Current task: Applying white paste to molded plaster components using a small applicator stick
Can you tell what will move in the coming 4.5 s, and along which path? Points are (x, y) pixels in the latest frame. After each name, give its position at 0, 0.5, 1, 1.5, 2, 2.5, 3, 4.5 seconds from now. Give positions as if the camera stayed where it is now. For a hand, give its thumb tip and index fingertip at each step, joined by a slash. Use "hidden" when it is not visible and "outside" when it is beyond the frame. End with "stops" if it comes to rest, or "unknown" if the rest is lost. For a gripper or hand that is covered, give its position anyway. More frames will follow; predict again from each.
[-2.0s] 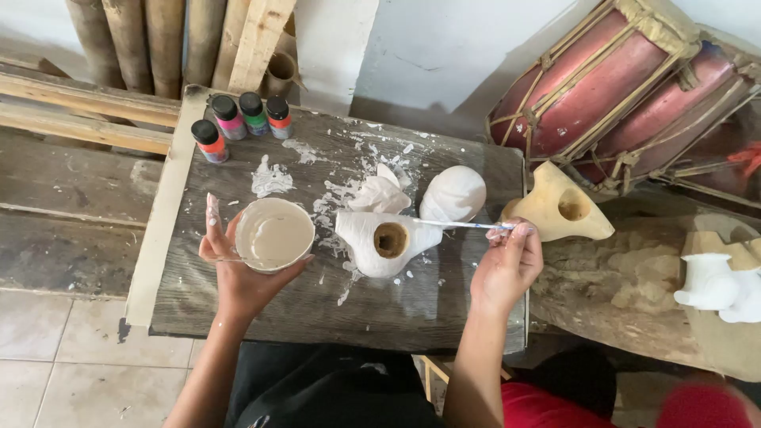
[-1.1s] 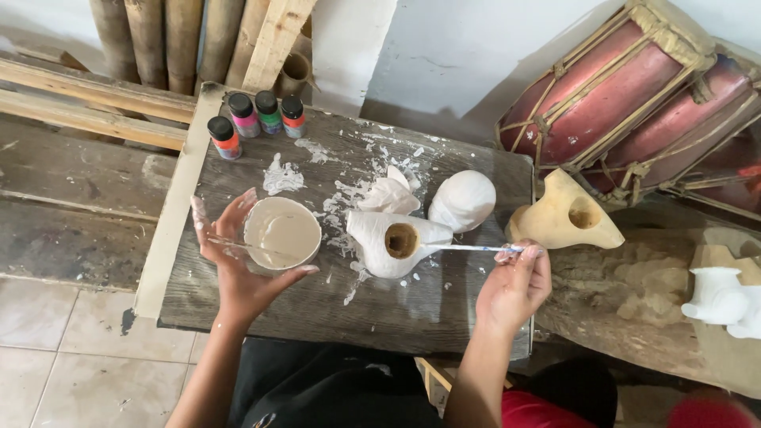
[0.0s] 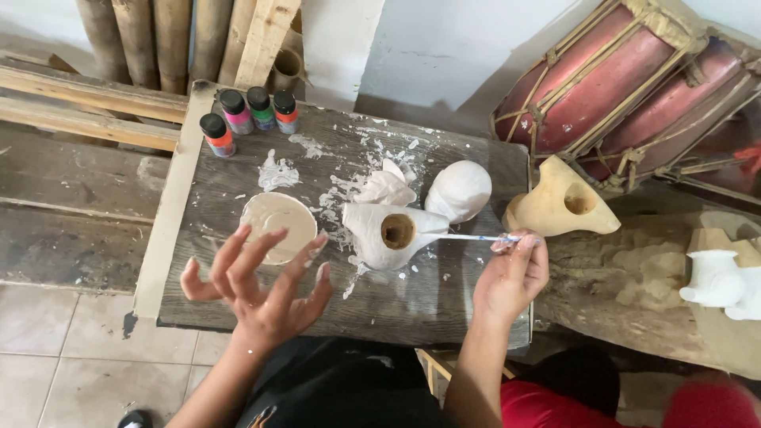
thin white applicator stick: (468, 237) (462, 245) (436, 267) (440, 270) (444, 262) (442, 258) (442, 257) (450, 262)
white-coated torso piece with a hole: (392, 234) (392, 234) (393, 235) (398, 236) (405, 237) stops
left hand: (324, 260)/(318, 244) (368, 275)/(382, 251) (381, 279)/(388, 240) (388, 267)/(385, 243) (407, 254)/(385, 246) (413, 249)/(383, 248) (417, 245)/(391, 241) (429, 219)/(388, 223)
right hand: (532, 239)/(511, 246) (527, 247)/(514, 252) (498, 268)/(480, 272) (502, 273)/(486, 275) (500, 259)/(486, 261) (494, 251)/(482, 255) (492, 250)/(479, 253) (511, 271)/(493, 271)

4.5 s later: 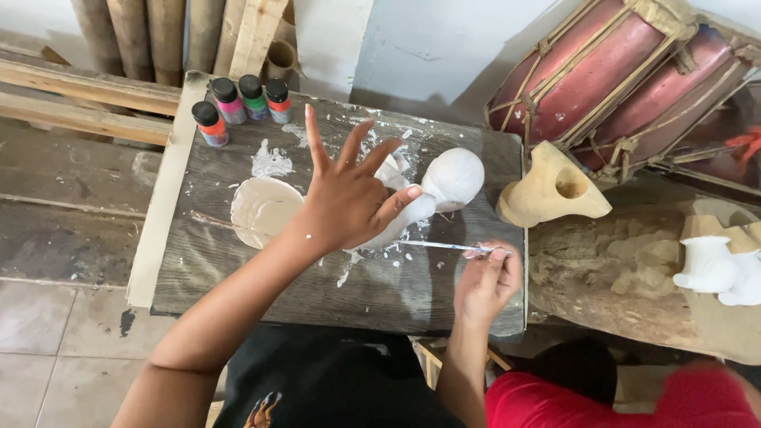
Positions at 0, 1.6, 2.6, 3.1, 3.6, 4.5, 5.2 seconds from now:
thin white applicator stick: (442, 245) (451, 248) (466, 254) (279, 213) (340, 220) (431, 230) (430, 259)
white-coated torso piece with a hole: (400, 218) (365, 209) stops
right hand: (502, 252)/(485, 254) (509, 251)/(493, 254) (529, 261)/(519, 264) (301, 222)/(289, 215) (306, 223)/(286, 225) (493, 227)/(479, 229) (483, 278)/(472, 271)

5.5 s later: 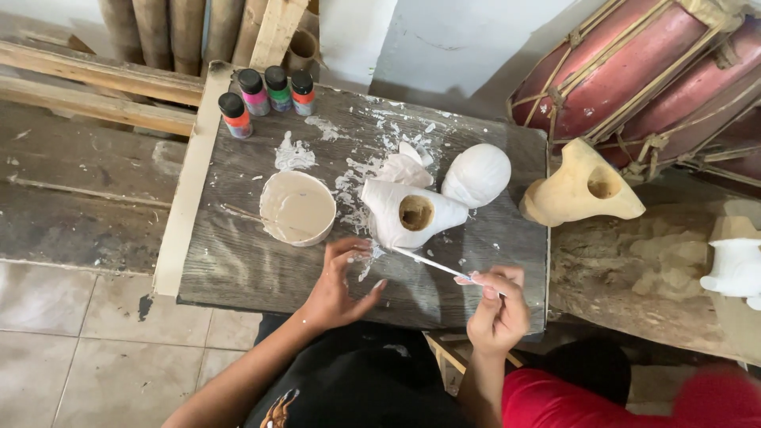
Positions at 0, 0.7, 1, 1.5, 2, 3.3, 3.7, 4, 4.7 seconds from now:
thin white applicator stick: (435, 265) (410, 270) (405, 272) (440, 266) (463, 238) (490, 195) (480, 205) (489, 167) (472, 192)
white-coated torso piece with a hole: (408, 214) (408, 216) (408, 216) (409, 213) (426, 184) (424, 147) (424, 143) (425, 145) (418, 142)
left hand: (382, 281)/(363, 253) (394, 260)/(364, 212) (396, 253)/(363, 205) (398, 248)/(359, 195) (410, 231)/(378, 179) (419, 220)/(356, 166) (422, 217)/(356, 162) (421, 218)/(355, 162) (422, 213)/(351, 156)
right hand: (493, 285)/(480, 277) (460, 303)/(444, 296) (450, 310)/(433, 304) (494, 310)/(482, 298) (512, 266)/(497, 255) (549, 222)/(534, 217) (545, 222)/(525, 217) (555, 195)/(535, 188) (531, 207)/(510, 201)

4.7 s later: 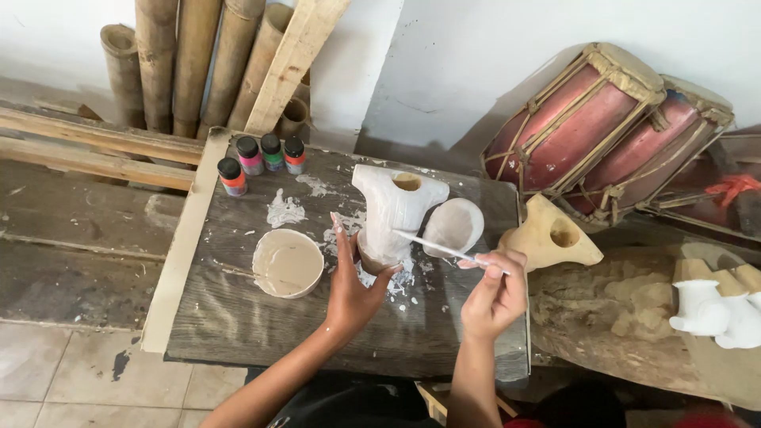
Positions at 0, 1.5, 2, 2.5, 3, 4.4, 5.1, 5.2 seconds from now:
thin white applicator stick: (445, 250) (430, 210) (427, 204) (422, 213) (420, 217) (454, 222) (440, 257) (441, 260)
right hand: (496, 264)/(479, 258) (472, 224)/(458, 220) (468, 222)/(454, 217) (460, 224)/(446, 222) (459, 229)/(446, 226) (503, 245)/(486, 239) (487, 271)/(471, 264) (487, 277)/(470, 269)

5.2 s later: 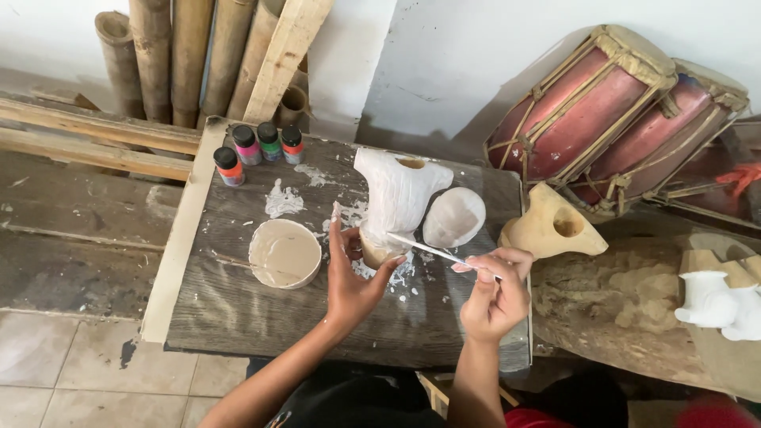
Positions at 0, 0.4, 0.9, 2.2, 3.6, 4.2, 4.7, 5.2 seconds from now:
thin white applicator stick: (438, 252) (446, 250) (460, 235) (511, 232) (513, 251) (505, 256) (501, 256) (498, 255)
white-coated torso piece with a hole: (396, 200) (398, 201) (400, 206) (383, 206) (367, 142) (334, 152) (341, 168) (334, 181)
left hand: (401, 263)/(333, 216) (402, 264)/(335, 218) (402, 267)/(337, 219) (396, 262)/(333, 220) (361, 210)/(299, 147) (328, 185)/(286, 122) (335, 191)/(304, 141) (323, 208)/(295, 145)
right hand: (485, 268)/(468, 261) (500, 268)/(483, 259) (523, 250)/(502, 243) (562, 272)/(550, 265) (572, 297)/(560, 288) (560, 297)/(547, 290) (553, 295)/(541, 290) (550, 294)/(538, 288)

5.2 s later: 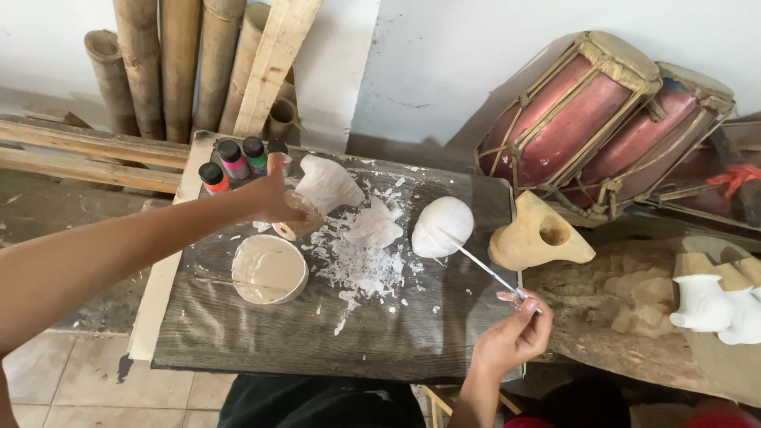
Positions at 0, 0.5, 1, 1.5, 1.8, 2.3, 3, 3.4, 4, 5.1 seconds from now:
thin white applicator stick: (483, 265) (471, 269) (431, 285) (430, 280) (429, 279) (434, 279) (445, 289) (456, 290) (460, 295) (449, 285)
left hand: (308, 220)/(279, 158) (313, 198)/(300, 118) (368, 330)/(371, 325) (350, 311)/(349, 297) (347, 308)/(348, 293) (343, 303)/(344, 285) (343, 304)/(346, 286) (343, 307)/(345, 287) (344, 304)/(346, 284) (340, 298)/(343, 284)
right hand: (534, 303)/(523, 298) (518, 299)/(511, 293) (466, 302)/(463, 298) (463, 298)/(458, 293) (461, 299)/(456, 294) (461, 299)/(456, 291) (470, 301)/(466, 295) (474, 302)/(471, 298) (477, 301)/(474, 299) (466, 296)/(464, 293)

